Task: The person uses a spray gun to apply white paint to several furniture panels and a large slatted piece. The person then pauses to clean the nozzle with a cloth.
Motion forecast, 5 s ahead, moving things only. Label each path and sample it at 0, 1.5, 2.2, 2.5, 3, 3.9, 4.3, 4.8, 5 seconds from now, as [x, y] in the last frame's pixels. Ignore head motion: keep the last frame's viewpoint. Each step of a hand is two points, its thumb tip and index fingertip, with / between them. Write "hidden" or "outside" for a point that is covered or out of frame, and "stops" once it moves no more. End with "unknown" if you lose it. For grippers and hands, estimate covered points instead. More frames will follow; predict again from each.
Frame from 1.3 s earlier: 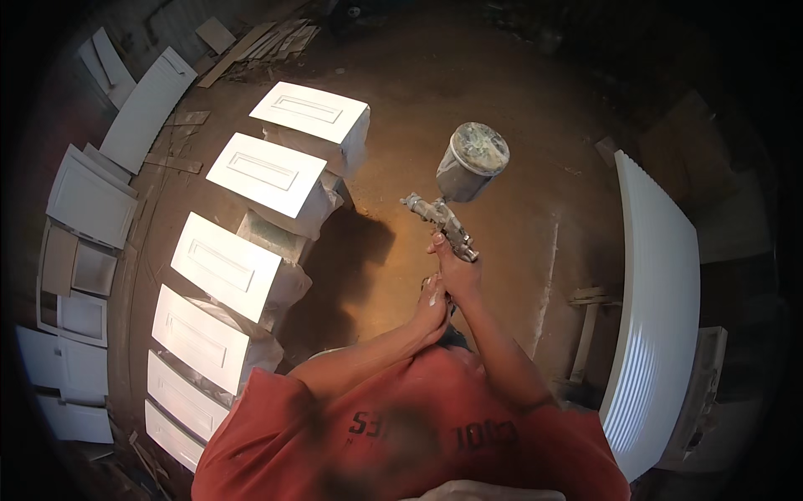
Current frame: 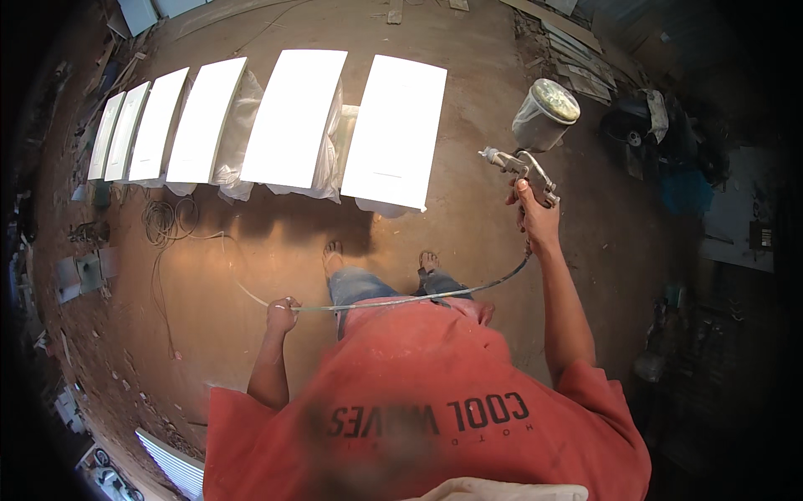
metal spray gun with paint cup: [527, 153] [540, 184] [532, 158] [514, 166] [525, 86] [455, 81] [435, 88] [392, 95] [403, 58]
long thin air hose: [314, 308] [398, 338] [403, 340] [399, 341] [403, 346] [382, 357] [353, 365] [331, 364] [324, 368]
round paint-stained cup lid: [555, 100] [529, 114] [526, 89] [498, 93] [528, 26] [446, 22] [422, 23] [367, 29] outside
left hand: [300, 305]/[296, 308] [394, 330]/[390, 341] [401, 333]/[397, 341] [396, 333]/[392, 343] [402, 339]/[400, 346] [374, 350]/[374, 356] [337, 354]/[338, 356] [318, 351]/[318, 353] [312, 354]/[313, 357]
right hand: [518, 178]/[513, 184] [544, 205]/[545, 211] [532, 181]/[533, 188] [518, 188]/[518, 192] [517, 102]/[517, 114] [453, 102]/[460, 118] [437, 110]/[448, 126] [393, 117]/[408, 127] [392, 75]/[408, 93]

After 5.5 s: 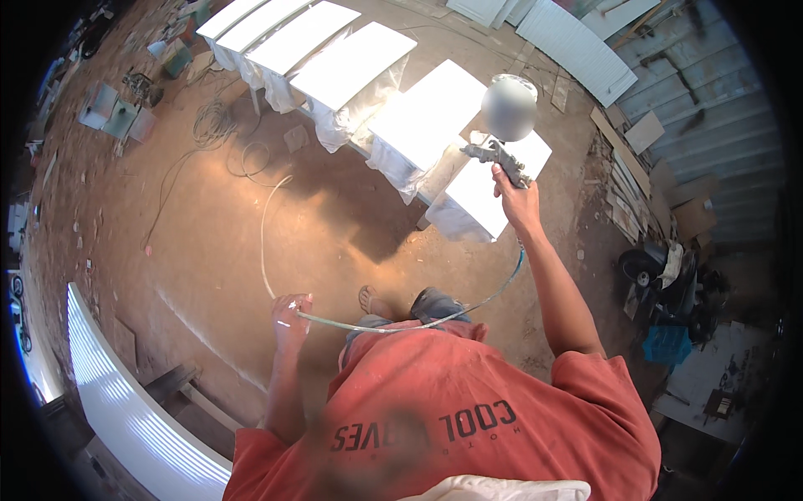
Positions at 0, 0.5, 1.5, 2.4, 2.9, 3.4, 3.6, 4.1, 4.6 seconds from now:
metal spray gun with paint cup: [499, 147] [516, 96] [448, 73] [406, 58] [425, 30] [373, 49] [403, 27] [365, 28] [367, 17]
long thin air hose: [312, 318] [290, 297] [242, 225] [229, 207] [222, 210] [215, 204] [211, 209] [202, 213] [200, 203]
round paint-stained cup lid: [513, 90] [528, 53] [456, 26] [410, 8] outside [376, 2] outside outside outside
left hand: [308, 298]/[306, 302] [286, 275]/[284, 279] [244, 206]/[242, 210] [233, 189]/[230, 193] [227, 193]/[225, 198] [220, 188]/[217, 192] [216, 193]/[213, 197] [205, 196]/[203, 200] [203, 187]/[202, 191]
right hand: [494, 166]/[495, 181] [504, 107]/[505, 127] [438, 84]/[443, 105] [398, 69]/[410, 92] [411, 42]/[419, 64] [366, 62]/[377, 83] [391, 39]/[400, 59] [355, 40]/[362, 59] [358, 29]/[368, 47]

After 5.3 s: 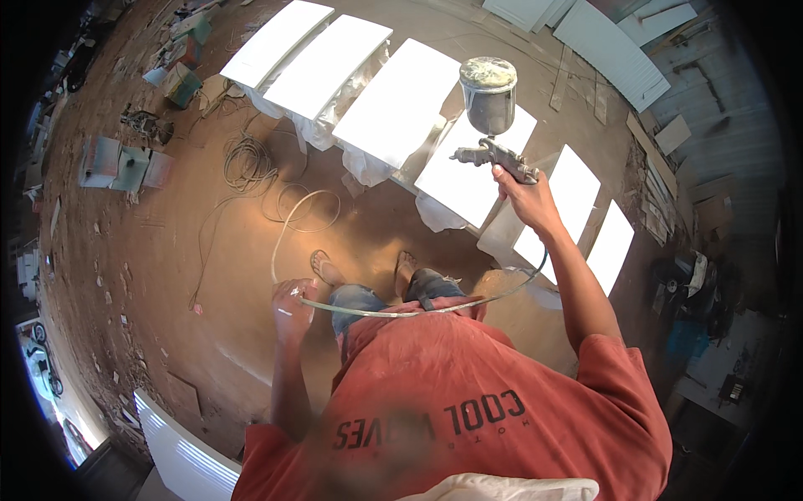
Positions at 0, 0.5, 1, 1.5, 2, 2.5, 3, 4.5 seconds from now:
metal spray gun with paint cup: [493, 144] [504, 73] [436, 126] [470, 44] [447, 154] [468, 129] [358, 129] [439, 51]
long thin air hose: [315, 304] [267, 271] [246, 242] [242, 247] [241, 236] [250, 244] [340, 264] [260, 255]
round paint-stained cup lid: [488, 73] [517, 14] [446, 53] outside [469, 82] [504, 60] [399, 59] outside
left hand: [313, 284]/[310, 287] [270, 253]/[267, 257] [251, 224]/[249, 228] [246, 230]/[243, 234] [246, 218]/[245, 222] [251, 234]/[252, 232] [348, 210]/[371, 213] [256, 257]/[255, 251]
right hand: [492, 167]/[499, 183] [487, 87]/[498, 116] [424, 149]/[437, 164] [452, 58]/[461, 88] [430, 179]/[442, 193] [442, 157]/[454, 166] [330, 150]/[339, 159] [417, 61]/[422, 87]

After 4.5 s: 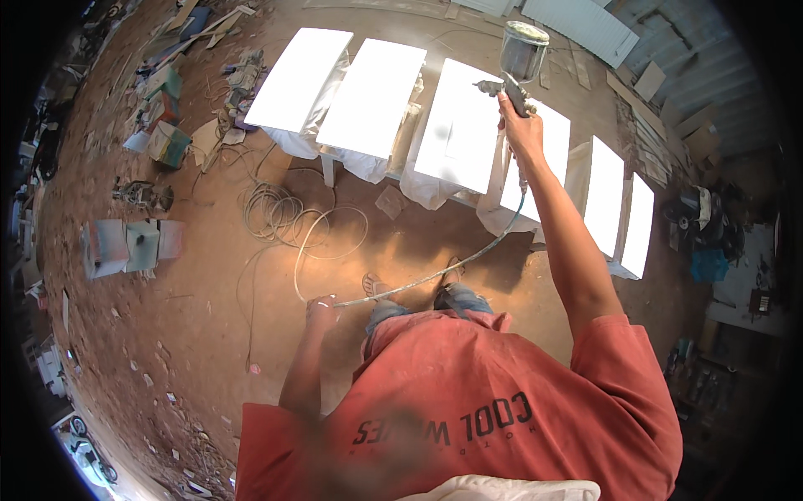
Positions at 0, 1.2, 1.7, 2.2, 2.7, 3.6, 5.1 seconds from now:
metal spray gun with paint cup: [514, 84] [487, 93] [467, 61] [445, 78] [412, 73] [382, 93] [348, 4]
long thin air hose: [344, 304] [321, 308] [313, 311] [301, 311] [292, 307] [255, 262] [205, 254]
round paint-stained cup lid: [527, 33] [483, 31] [461, 3] [436, 16] [403, 15] [367, 33] hidden
left hand: [342, 307]/[337, 302] [332, 302]/[328, 306] [327, 306]/[324, 307] [317, 304]/[313, 306] [306, 303]/[304, 306] [273, 264]/[270, 268] [232, 261]/[230, 264]
right hand: [499, 96]/[500, 118] [481, 114]/[491, 135] [462, 80]/[473, 100] [439, 99]/[454, 120] [409, 90]/[424, 113] [381, 110]/[398, 129] [332, 21]/[355, 36]

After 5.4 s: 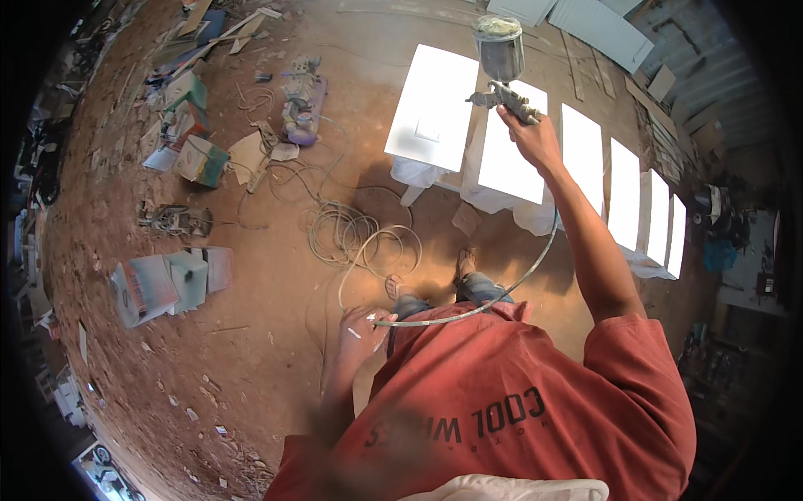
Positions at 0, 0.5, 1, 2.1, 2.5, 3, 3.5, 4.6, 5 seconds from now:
metal spray gun with paint cup: [502, 88] [469, 210] [535, 264] [425, 359] [259, 466] [224, 493] outside outside outside
long thin air hose: [385, 323] [393, 327] [431, 361] [317, 393] [287, 465] hidden hidden hidden outside
round paint-stained cup lid: [497, 26] [467, 155] [551, 234] [439, 324] [227, 454] [201, 491] outside outside outside
left hand: [392, 318]/[387, 318] [392, 324]/[387, 322] [416, 354]/[410, 351] [367, 417]/[355, 407] [285, 488]/[277, 463] outside unknown
right hand: [499, 109]/[511, 132] [468, 243]/[478, 234] [525, 289]/[532, 285] [426, 386]/[422, 373] [282, 474]/[274, 469] [232, 493]/[231, 489] outside outside outside

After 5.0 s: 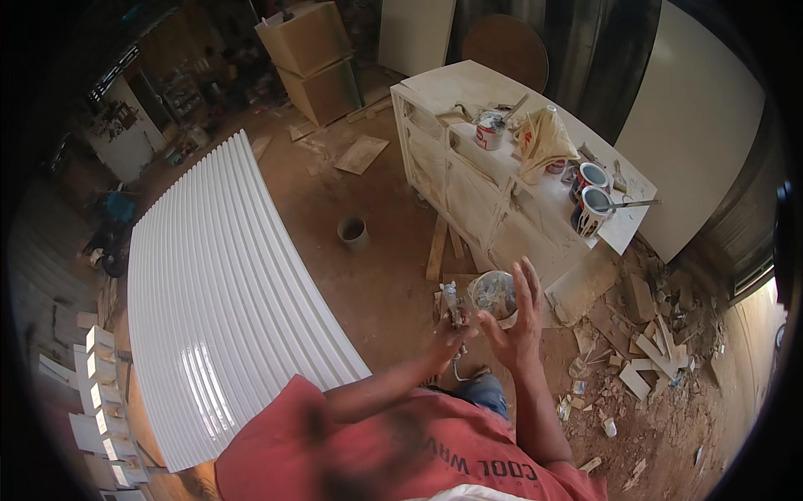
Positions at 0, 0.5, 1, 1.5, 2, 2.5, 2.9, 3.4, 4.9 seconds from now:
metal spray gun with paint cup: [464, 308] [478, 247] [477, 218] [454, 203] [458, 209] [480, 216] [503, 247] [506, 258] [485, 211]
long thin air hose: [462, 374] hidden hidden hidden hidden [468, 242] hidden hidden [484, 239]
round paint-stained cup lid: [494, 296] [508, 210] [541, 200] [554, 198] [554, 198] [554, 198] [554, 198] [554, 198] hidden
cloth-covered plastic bottle: [545, 142] [545, 142] [545, 142] [540, 148] [556, 163] [532, 221] [539, 224] [555, 229] [551, 181]
left hand: [471, 328]/[468, 318] [490, 266]/[484, 262] [481, 233]/[480, 236] [458, 217]/[457, 216] [460, 222]/[459, 222] [478, 228]/[477, 225] [495, 257]/[497, 249] [497, 267]/[496, 268] [485, 223]/[485, 227]
right hand: [477, 312]/[515, 266] [493, 226]/[501, 195] [533, 201]/[548, 191] [526, 184]/[548, 175] [539, 187]/[549, 182] [527, 278]/[535, 268] [528, 274]/[541, 275] [538, 276]/[547, 289] [534, 224]/[555, 220]

